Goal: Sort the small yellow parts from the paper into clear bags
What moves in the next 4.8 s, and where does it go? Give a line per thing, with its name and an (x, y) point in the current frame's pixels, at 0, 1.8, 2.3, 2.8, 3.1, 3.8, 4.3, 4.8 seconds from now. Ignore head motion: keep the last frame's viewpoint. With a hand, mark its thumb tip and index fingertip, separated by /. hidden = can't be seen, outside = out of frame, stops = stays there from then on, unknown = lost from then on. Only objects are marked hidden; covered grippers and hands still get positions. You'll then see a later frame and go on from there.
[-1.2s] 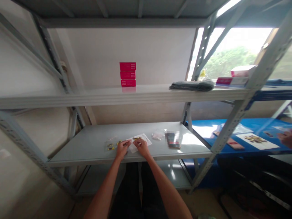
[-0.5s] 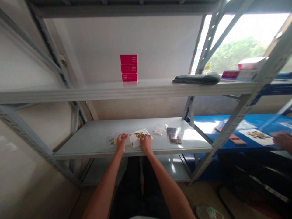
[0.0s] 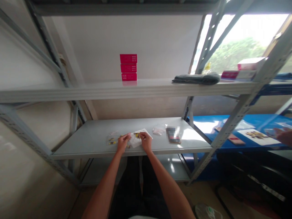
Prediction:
left hand: (131, 135)/(131, 133) (131, 135)/(132, 134) (130, 135)/(131, 134) (128, 134)/(131, 135) (132, 136)/(133, 137) stops
right hand: (141, 135)/(139, 134) (135, 136)/(132, 137) (133, 138)/(130, 137) (136, 137)/(137, 140) (135, 135)/(136, 137) (134, 137)/(134, 140) (135, 138)/(135, 141) (136, 136)/(137, 140)

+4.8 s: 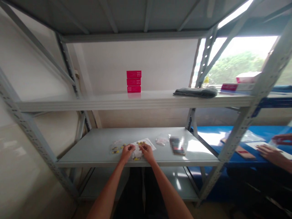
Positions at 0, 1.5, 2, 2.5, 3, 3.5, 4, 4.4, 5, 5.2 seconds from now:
small clear zip bag: (136, 153) (135, 155) (125, 149) (119, 148) hidden hidden hidden hidden hidden hidden
small clear zip bag: hidden hidden hidden (162, 138) (137, 146) (136, 149) (137, 151) stops
left hand: (136, 147)/(136, 148) (136, 147)/(135, 149) (126, 140)/(127, 143) (126, 147)/(127, 144) (133, 140)/(133, 142) (132, 145)/(133, 146) (134, 147)/(134, 149) (134, 147)/(134, 148) (134, 146)/(134, 148) (134, 146)/(134, 145)
right hand: (139, 146)/(139, 150) (138, 146)/(138, 151) (146, 141)/(145, 145) (158, 140)/(157, 140) (144, 142)/(140, 140) (142, 146)/(140, 146) (139, 147)/(137, 147) (139, 148)/(137, 149) (136, 149)/(134, 150) (137, 149)/(134, 146)

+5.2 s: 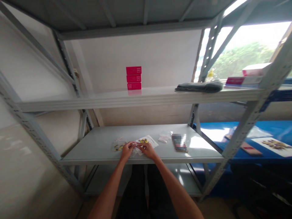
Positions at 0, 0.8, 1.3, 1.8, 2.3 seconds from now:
right hand: (138, 147)/(136, 144) (146, 145)/(141, 142) (144, 143)/(142, 144) (145, 142)/(142, 141) (145, 145)/(143, 143)

